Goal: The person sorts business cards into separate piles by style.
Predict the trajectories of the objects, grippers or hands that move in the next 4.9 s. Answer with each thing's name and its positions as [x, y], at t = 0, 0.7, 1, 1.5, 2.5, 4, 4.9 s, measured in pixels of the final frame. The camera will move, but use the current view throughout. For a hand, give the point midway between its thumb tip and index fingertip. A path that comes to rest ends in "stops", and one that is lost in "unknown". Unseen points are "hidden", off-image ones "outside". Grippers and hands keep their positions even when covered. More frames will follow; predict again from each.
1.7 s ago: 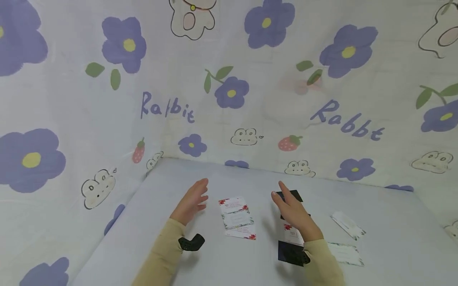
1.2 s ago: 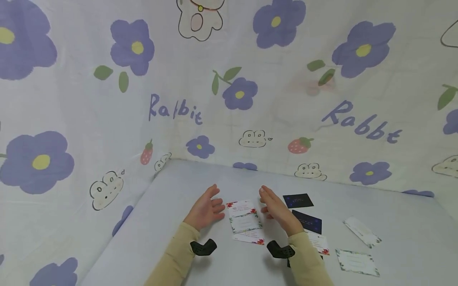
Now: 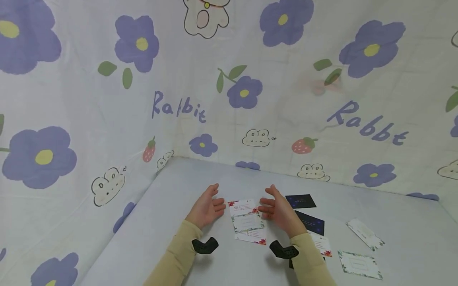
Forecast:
white business card with red flowers: [243, 207] [243, 207] [243, 207] [243, 207] [246, 207] [245, 209] [251, 252]
left hand: [223, 185] [225, 188] [224, 187] [225, 188] [227, 189] [234, 190] [249, 222]
right hand: [268, 184] [266, 183] [266, 181] [267, 183] [269, 185] [259, 202] [265, 235]

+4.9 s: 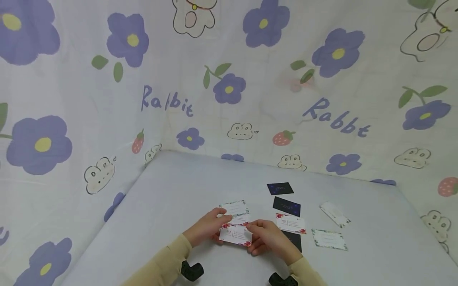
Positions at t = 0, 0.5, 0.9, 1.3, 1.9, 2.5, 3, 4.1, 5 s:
left hand: [234, 208] [232, 207] [232, 207] [231, 207] [229, 204] [215, 189] [212, 188] [221, 195] [222, 197]
right hand: [248, 219] [249, 218] [249, 219] [249, 219] [250, 218] [288, 199] [300, 196] [267, 200] [259, 202]

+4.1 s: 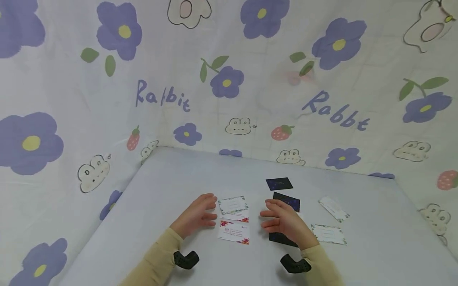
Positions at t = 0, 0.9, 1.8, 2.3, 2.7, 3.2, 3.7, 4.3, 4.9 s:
white business card with red flowers: [235, 216] [235, 216] [235, 216] [235, 216] [235, 214] [235, 220] [240, 216] [239, 219] [233, 239]
right hand: [266, 196] [258, 199] [253, 203] [259, 200] [257, 200] [248, 210] [255, 207] [254, 208] [250, 211]

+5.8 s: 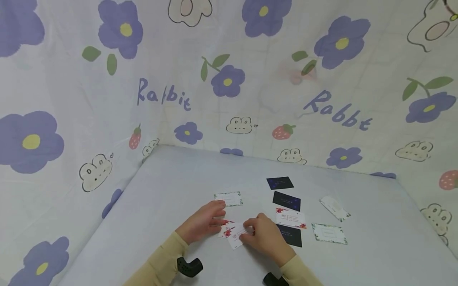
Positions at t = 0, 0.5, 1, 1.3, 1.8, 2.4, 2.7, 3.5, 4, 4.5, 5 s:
white business card with red flowers: [234, 235] [238, 234] [242, 235] [240, 233] [235, 232] [243, 236] stops
left hand: [228, 198] [222, 204] [229, 206] [229, 202] [226, 201] [224, 192] [227, 188] [239, 186] [269, 189] [274, 193] [275, 194]
right hand: [244, 223] [251, 216] [256, 214] [254, 217] [252, 217] [305, 207] [323, 207] [328, 208] [313, 200] stops

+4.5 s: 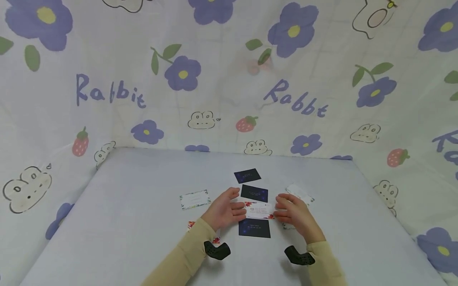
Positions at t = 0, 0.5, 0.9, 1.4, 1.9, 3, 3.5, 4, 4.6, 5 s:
white business card with red flowers: [259, 211] [260, 210] [260, 210] [261, 211] [255, 212] [226, 221] [211, 226] [213, 227] [209, 228] [206, 230]
left hand: [241, 188] [242, 188] [243, 189] [242, 188] [241, 187] [214, 194] [201, 196] [198, 196] stops
right hand: [276, 191] [277, 191] [274, 196] [272, 200] [269, 195] [239, 200] [221, 203] [220, 204] [215, 203] [211, 204]

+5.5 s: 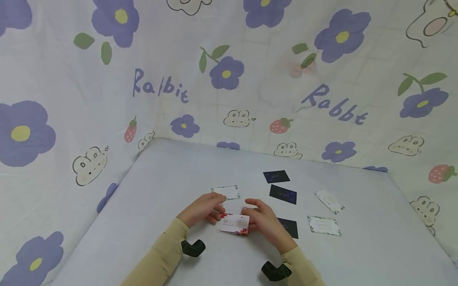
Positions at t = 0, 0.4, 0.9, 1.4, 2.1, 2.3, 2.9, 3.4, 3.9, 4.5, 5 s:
left hand: [229, 194] [230, 195] [230, 195] [229, 192] [227, 185] [228, 185] [252, 185] [269, 196] [270, 197] [268, 195] [262, 195]
right hand: [247, 199] [256, 199] [254, 199] [261, 197] [312, 188] [315, 191] [317, 196] [306, 203] [300, 203] [300, 201] [292, 202]

